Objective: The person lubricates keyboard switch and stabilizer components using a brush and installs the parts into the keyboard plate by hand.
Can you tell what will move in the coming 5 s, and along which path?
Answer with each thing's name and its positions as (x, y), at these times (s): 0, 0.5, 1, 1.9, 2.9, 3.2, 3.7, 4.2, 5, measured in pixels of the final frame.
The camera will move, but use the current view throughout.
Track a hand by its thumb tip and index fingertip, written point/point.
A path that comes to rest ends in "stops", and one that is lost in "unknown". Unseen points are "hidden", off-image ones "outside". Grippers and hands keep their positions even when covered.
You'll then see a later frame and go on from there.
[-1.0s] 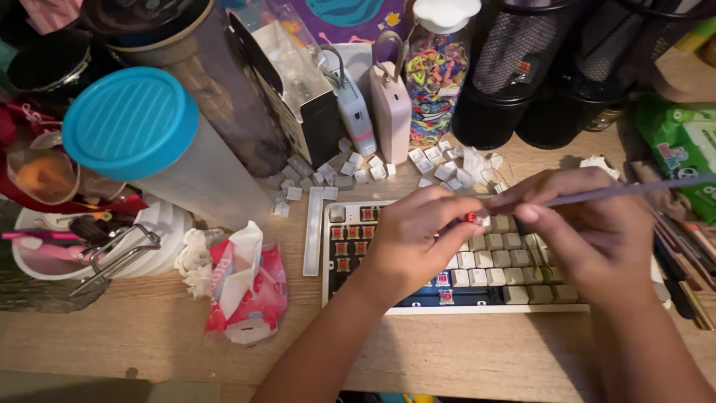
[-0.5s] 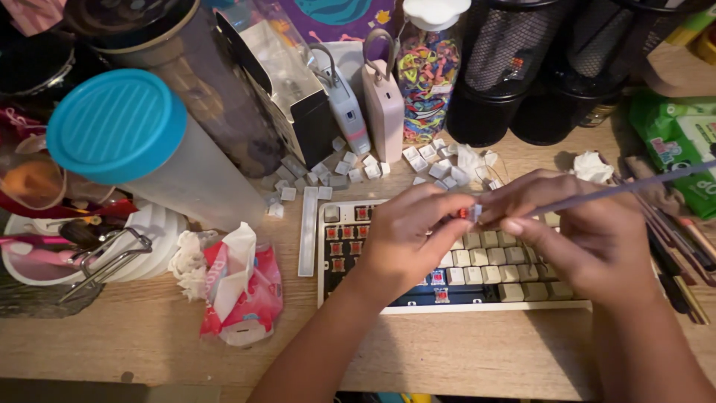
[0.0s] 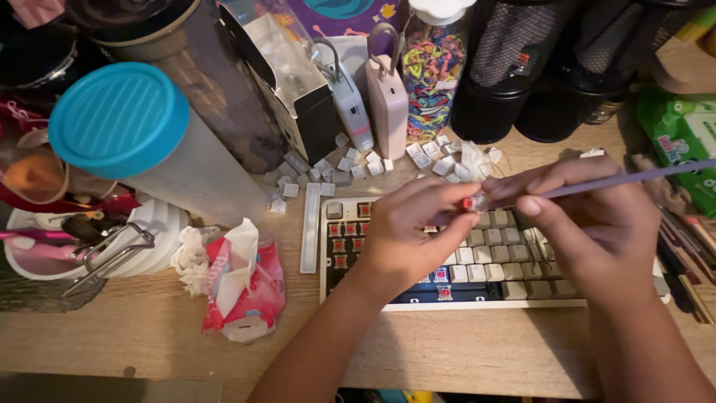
long purple-handled brush: (604, 182) (607, 180) (599, 192) (597, 174) (598, 212) (603, 209) (604, 203) (606, 205) (596, 183)
left hand: (476, 218)/(481, 186) (483, 230)/(478, 199) (471, 221)/(471, 199) (471, 213)/(470, 169) (470, 214)/(456, 214) (476, 221)/(463, 213) (478, 222)/(464, 209) (475, 214)/(470, 200) (469, 214)/(467, 195)
right hand: (527, 200)/(538, 194) (527, 198)/(536, 182) (509, 212)/(514, 209) (530, 187)/(542, 179) (512, 213)/(519, 205) (518, 206)/(527, 207) (524, 204)/(537, 196) (522, 192)/(530, 186) (516, 199)/(530, 187)

